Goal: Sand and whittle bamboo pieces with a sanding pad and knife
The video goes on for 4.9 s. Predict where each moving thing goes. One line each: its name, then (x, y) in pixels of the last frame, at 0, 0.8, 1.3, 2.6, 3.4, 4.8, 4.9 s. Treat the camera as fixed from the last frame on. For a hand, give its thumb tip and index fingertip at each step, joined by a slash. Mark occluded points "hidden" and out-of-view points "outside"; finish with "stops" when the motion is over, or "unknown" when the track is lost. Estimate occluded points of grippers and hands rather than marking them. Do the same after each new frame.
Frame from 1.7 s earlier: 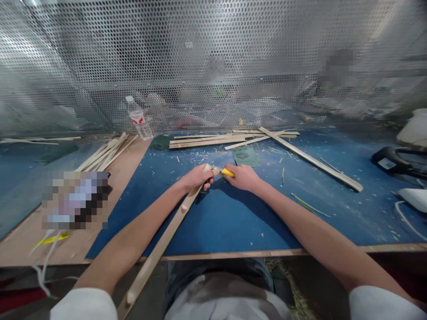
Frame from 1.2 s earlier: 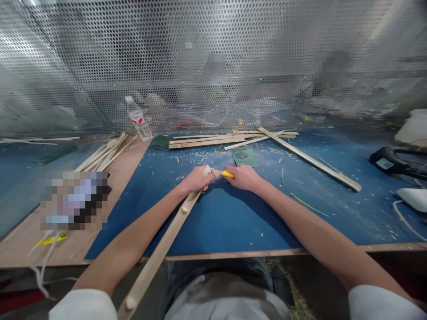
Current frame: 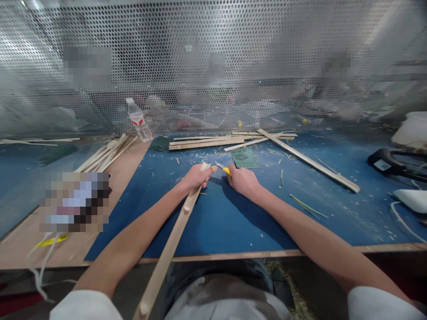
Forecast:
right hand: (229, 175)/(231, 173) (223, 177)/(225, 175) (222, 177)/(223, 176) (222, 177)/(224, 175) (225, 176)/(226, 173) (224, 179)/(226, 177) (225, 178)/(226, 177)

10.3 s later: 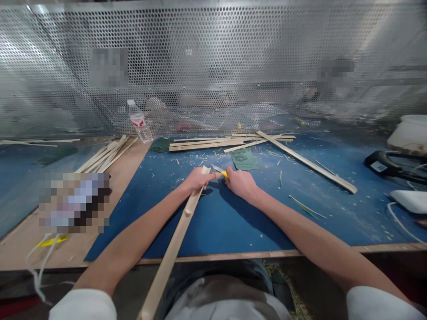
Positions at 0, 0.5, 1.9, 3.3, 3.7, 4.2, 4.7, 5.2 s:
long bamboo slat: (179, 233) (177, 234) (176, 228) (164, 176) stops
yellow utility knife: (224, 173) (225, 177) (229, 166) (237, 158) (229, 163) stops
left hand: (220, 176)/(209, 181) (220, 176)/(209, 183) (216, 182)/(211, 173) (221, 165)/(212, 166) (220, 162)/(217, 159) (226, 161)/(210, 160) (226, 162)/(211, 163) (226, 159)/(212, 162)
right hand: (227, 177)/(228, 175) (222, 179)/(224, 178) (225, 168)/(227, 169) (233, 157)/(230, 159) (226, 164)/(226, 166) stops

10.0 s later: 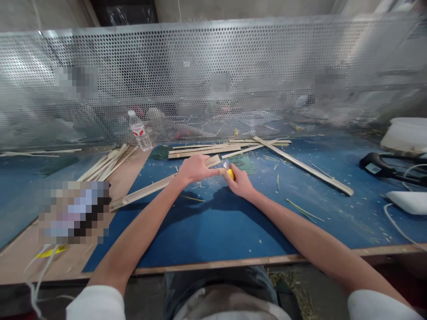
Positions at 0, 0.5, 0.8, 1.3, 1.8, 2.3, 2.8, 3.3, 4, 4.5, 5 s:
long bamboo slat: (164, 183) (164, 184) (163, 189) (164, 186) (163, 187) (162, 190) (161, 193) stops

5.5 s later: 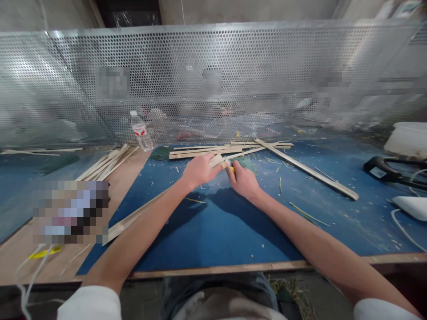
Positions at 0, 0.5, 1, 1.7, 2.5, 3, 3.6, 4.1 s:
left hand: (226, 165)/(216, 166) (226, 167)/(217, 163) (227, 169)/(216, 169) (224, 167)/(212, 172) (230, 174)/(212, 172) (227, 170)/(212, 173) stops

